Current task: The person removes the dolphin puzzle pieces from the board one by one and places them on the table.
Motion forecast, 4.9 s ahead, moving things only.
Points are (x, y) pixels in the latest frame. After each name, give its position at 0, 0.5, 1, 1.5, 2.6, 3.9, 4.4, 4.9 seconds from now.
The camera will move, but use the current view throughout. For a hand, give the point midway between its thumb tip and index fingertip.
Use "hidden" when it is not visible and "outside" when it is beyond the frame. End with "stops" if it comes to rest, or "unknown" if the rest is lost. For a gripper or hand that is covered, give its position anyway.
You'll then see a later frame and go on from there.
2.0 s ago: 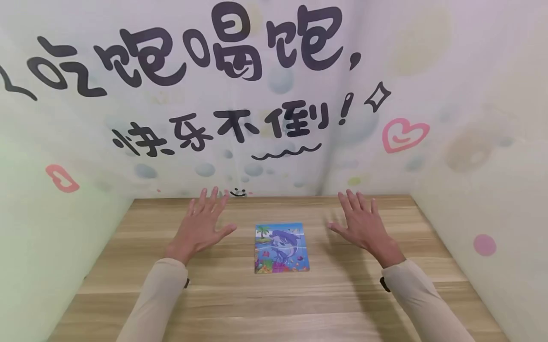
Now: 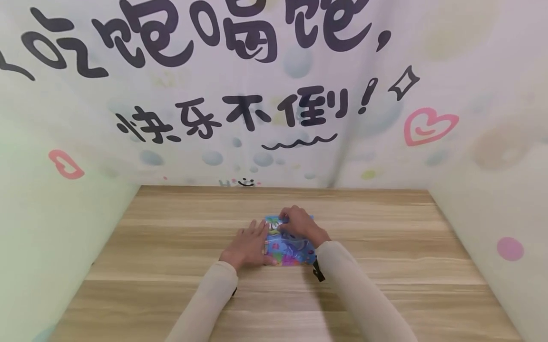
palm tree corner puzzle piece: (272, 224) (272, 224) (273, 224) (274, 223) (329, 213) (331, 215) stops
right hand: (278, 224) (276, 222) (275, 220) (277, 218) (333, 208) (329, 206) (293, 223) (290, 220)

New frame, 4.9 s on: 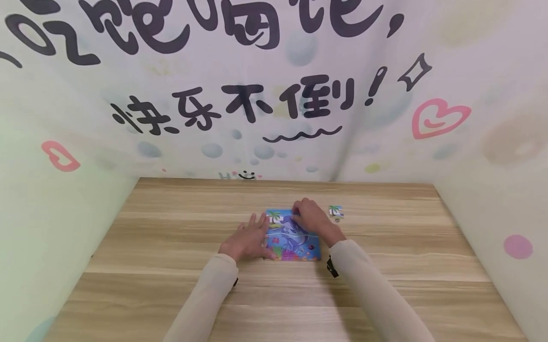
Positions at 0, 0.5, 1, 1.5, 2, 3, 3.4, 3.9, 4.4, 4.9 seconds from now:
dolphin head edge puzzle piece: (289, 218) (291, 217) (292, 217) (297, 218) (324, 209) (354, 212) stops
right hand: (291, 215) (291, 214) (292, 212) (301, 211) (329, 205) (360, 211) (359, 211) (358, 210) (324, 215) (306, 220)

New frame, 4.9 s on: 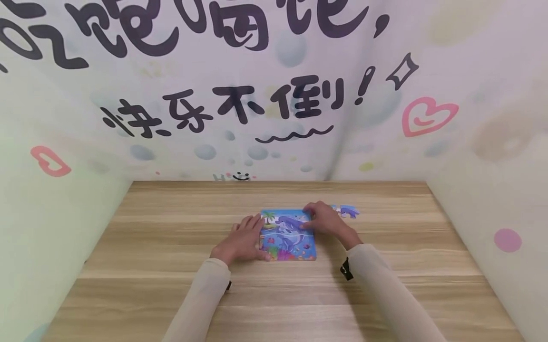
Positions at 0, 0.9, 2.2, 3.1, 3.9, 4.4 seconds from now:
blue sky corner puzzle piece: (301, 218) (301, 217) (333, 211) (364, 211) (364, 212) hidden
right hand: (301, 219) (300, 214) (338, 206) (368, 206) (368, 210) (345, 207)

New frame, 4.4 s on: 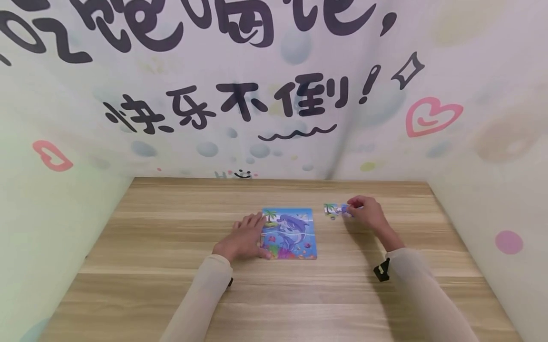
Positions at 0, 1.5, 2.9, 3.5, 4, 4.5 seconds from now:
blue water edge puzzle piece: (271, 233) (270, 232) (313, 224) (333, 225) stops
right hand: (346, 206) (273, 230) (317, 217) (338, 219) stops

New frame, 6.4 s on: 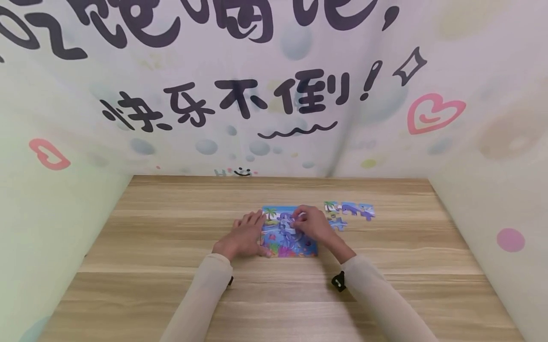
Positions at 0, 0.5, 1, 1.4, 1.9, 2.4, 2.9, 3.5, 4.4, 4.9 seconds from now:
dolphin body puzzle piece with tabs: (289, 226) (308, 223) (333, 223) (349, 225) (357, 225) stops
right hand: (291, 222) (312, 215) (337, 215) (352, 219) (361, 220) (360, 221) (356, 221) (330, 220) (304, 229) (305, 224)

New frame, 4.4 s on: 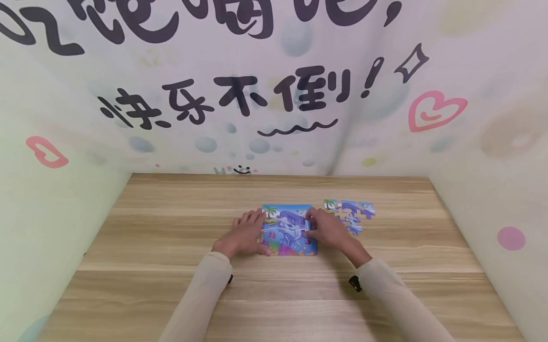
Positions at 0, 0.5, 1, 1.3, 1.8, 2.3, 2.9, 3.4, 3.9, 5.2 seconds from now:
blue and purple edge puzzle piece: (305, 228) (305, 225) (308, 226) (323, 226) (348, 226) (373, 226) (372, 225) (371, 224) hidden (373, 226)
right hand: (303, 227) (304, 223) (312, 220) (326, 221) (354, 221) (377, 220) (377, 222) (374, 219) (344, 221) (275, 241)

